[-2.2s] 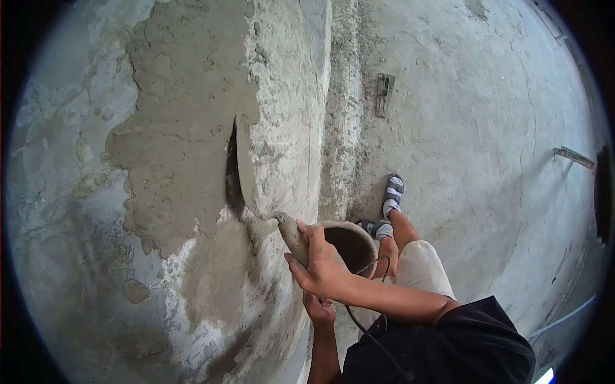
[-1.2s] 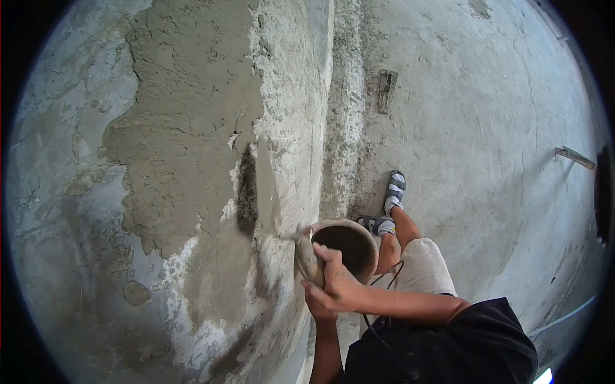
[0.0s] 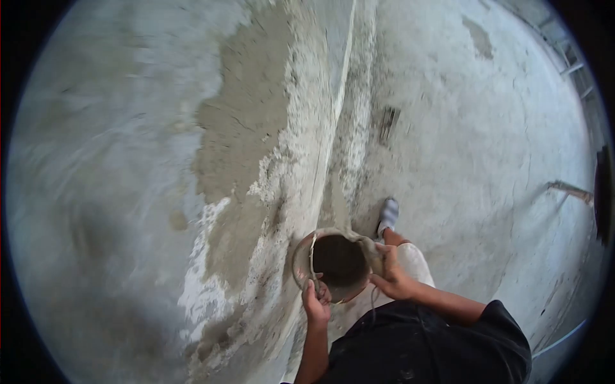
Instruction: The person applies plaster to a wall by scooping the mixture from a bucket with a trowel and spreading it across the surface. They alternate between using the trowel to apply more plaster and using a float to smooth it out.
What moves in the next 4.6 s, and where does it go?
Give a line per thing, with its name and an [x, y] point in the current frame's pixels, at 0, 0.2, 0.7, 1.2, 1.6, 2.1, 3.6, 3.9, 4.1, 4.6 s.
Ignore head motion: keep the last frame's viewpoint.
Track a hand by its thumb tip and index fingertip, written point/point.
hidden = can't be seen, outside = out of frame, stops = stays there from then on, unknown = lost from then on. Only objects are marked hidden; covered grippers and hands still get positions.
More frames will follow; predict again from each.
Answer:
round plaster bucket: [333, 264] [338, 286] [431, 300] [495, 277] [444, 297] [352, 313] [319, 299] [320, 304] [320, 312] [329, 334]
pointed trowel: [348, 230] [388, 238] [419, 287] [458, 279] [470, 242] [378, 183] [281, 207] [265, 201] [305, 232] [400, 310]
left hand: [306, 282]/[319, 275] [314, 289]/[327, 283] [378, 326]/[392, 313] [465, 270]/[480, 254] [359, 329]/[401, 294] [300, 319]/[328, 306] [285, 305]/[300, 303] [288, 307]/[304, 304] [288, 310]/[304, 306] [297, 328]/[317, 318]
right hand: [371, 274]/[379, 243] [428, 285]/[420, 258] [452, 278]/[445, 269] [492, 259]/[488, 250] [515, 246]/[497, 234] [409, 236]/[407, 208] [289, 251]/[304, 234] [280, 248]/[293, 228] [317, 264]/[322, 247] [428, 317]/[433, 292]

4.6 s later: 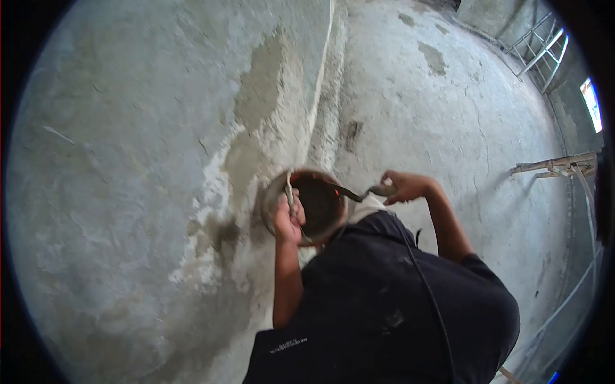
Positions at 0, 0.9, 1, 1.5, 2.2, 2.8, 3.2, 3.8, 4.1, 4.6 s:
round plaster bucket: [307, 207] [390, 119] [389, 117] [346, 120] [308, 158] [306, 167] [307, 167] [308, 170] [306, 165] [313, 154]
pointed trowel: [358, 198] [385, 148] [386, 146] [377, 125] [302, 86] [291, 111] [281, 117] [273, 103] [281, 94] [315, 130]
left hand: [283, 196]/[297, 194] [371, 102]/[376, 106] [370, 100]/[376, 105] [313, 114]/[333, 117] [275, 169]/[294, 171] [275, 174]/[295, 182] [276, 172]/[295, 181] [278, 174]/[295, 181] [279, 173]/[296, 180] [285, 160]/[299, 168]
right hand: [380, 195]/[380, 185] [392, 138]/[398, 138] [397, 134]/[402, 134] [412, 122]/[399, 127] [317, 109]/[318, 104] [299, 135]/[307, 124] [289, 141]/[296, 130] [285, 128]/[293, 115] [287, 119]/[296, 109] [337, 148]/[337, 137]

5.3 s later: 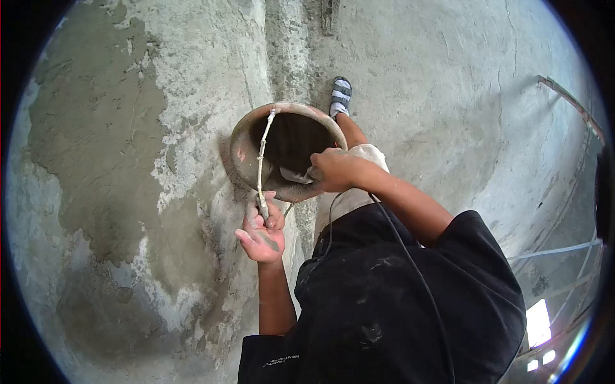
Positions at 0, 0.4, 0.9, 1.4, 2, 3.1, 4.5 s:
round plaster bucket: [289, 151] [288, 150] [280, 162] [277, 186] [276, 152] [275, 196] [272, 195]
pointed trowel: [302, 178] [302, 187] [312, 88] [168, 91] [170, 97] [156, 102] [313, 184]
left hand: [230, 233]/[269, 192] [241, 222]/[282, 174] [235, 236]/[268, 195] [236, 232]/[261, 198] [225, 230]/[252, 202] [235, 242]/[258, 211] [232, 237]/[255, 207]
right hand: [322, 182]/[324, 167] [339, 187]/[335, 181] [379, 124]/[362, 107] [211, 132]/[219, 95] [198, 156]/[208, 117] [207, 149]/[207, 112] [372, 188]/[354, 165]

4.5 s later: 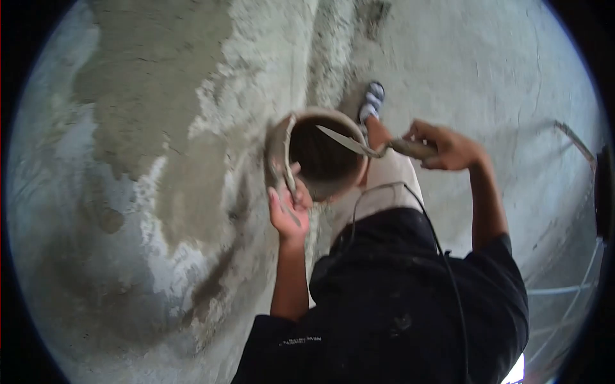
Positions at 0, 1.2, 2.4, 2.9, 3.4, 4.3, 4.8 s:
round plaster bucket: [318, 156] [311, 133] [323, 140] [328, 142] [330, 142] [318, 159] [336, 139]
pointed trowel: [366, 151] [379, 129] [239, 68] [248, 59] [228, 51] [237, 60] [218, 50]
left hand: [263, 191]/[292, 168] [252, 193]/[288, 167] [267, 190]/[293, 176] [271, 191]/[294, 178] [273, 189]/[294, 177] stops
right hand: [424, 165]/[409, 140] [441, 150]/[419, 137] [278, 127]/[290, 91] [275, 119]/[290, 87] [265, 118]/[281, 79] [284, 113]/[291, 82] [273, 114]/[285, 77]

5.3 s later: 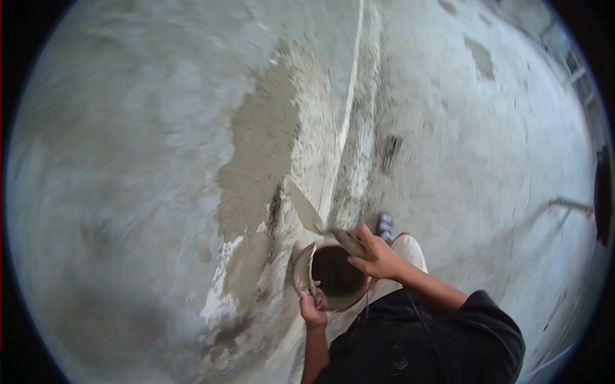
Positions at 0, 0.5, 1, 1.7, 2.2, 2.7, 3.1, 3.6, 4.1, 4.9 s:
round plaster bucket: [332, 275] [382, 266] [417, 217] [405, 252] [504, 233] [521, 197] [476, 221] [434, 245] [418, 210] [419, 238]
pointed trowel: [315, 224] [385, 253] [421, 208] [405, 231] [498, 228] [481, 217] [465, 208] [421, 230] [417, 186] [418, 213]
rectangular plastering float: [390, 154] [390, 154] [390, 154] [390, 154] [390, 154] [395, 155] [397, 128] [317, 94] [321, 134] [327, 150]
left hand: [298, 291]/[317, 283] [350, 274]/[373, 256] [379, 230]/[402, 209] [442, 280]/[453, 271] [526, 250]/[533, 240] [549, 214]/[553, 208] [492, 233]/[499, 229] [451, 262]/[462, 257] [432, 231]/[444, 230] [433, 248]/[445, 247]
right hand: [354, 259]/[353, 234] [408, 252]/[392, 247] [426, 207]/[422, 201] [406, 117]/[407, 115] [397, 144]/[391, 141] [403, 153]/[396, 149] [407, 124]/[401, 116] [337, 91]/[336, 79] [334, 133]/[328, 131] [337, 153]/[336, 146]

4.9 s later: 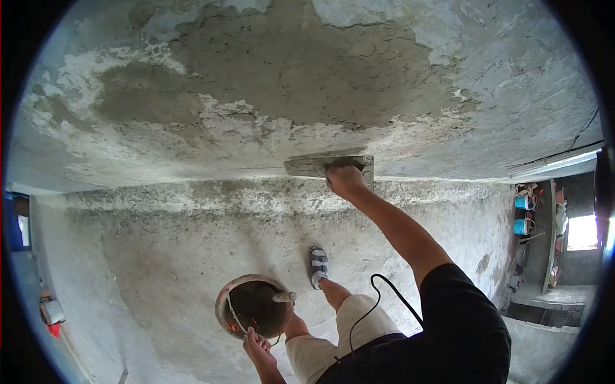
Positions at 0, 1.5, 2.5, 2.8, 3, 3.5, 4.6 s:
round plaster bucket: [254, 307] [249, 318] [289, 291] [293, 284] [294, 285] hidden [285, 296]
pointed trowel: [282, 298] [276, 306] [321, 285] [323, 281] [324, 282] hidden [317, 291]
rectangular plastering float: [330, 168] [294, 168] [455, 100] [395, 144] [389, 168] [428, 121] [343, 167]
left hand: [249, 328]/[256, 341] [239, 337]/[247, 348] [274, 306]/[278, 320] stops
right hand: [328, 181]/[336, 178] [297, 182]/[303, 179] [461, 125]/[468, 126] [400, 157]/[405, 155] [388, 185]/[396, 179] [434, 141]/[438, 144] [356, 172]/[354, 164]

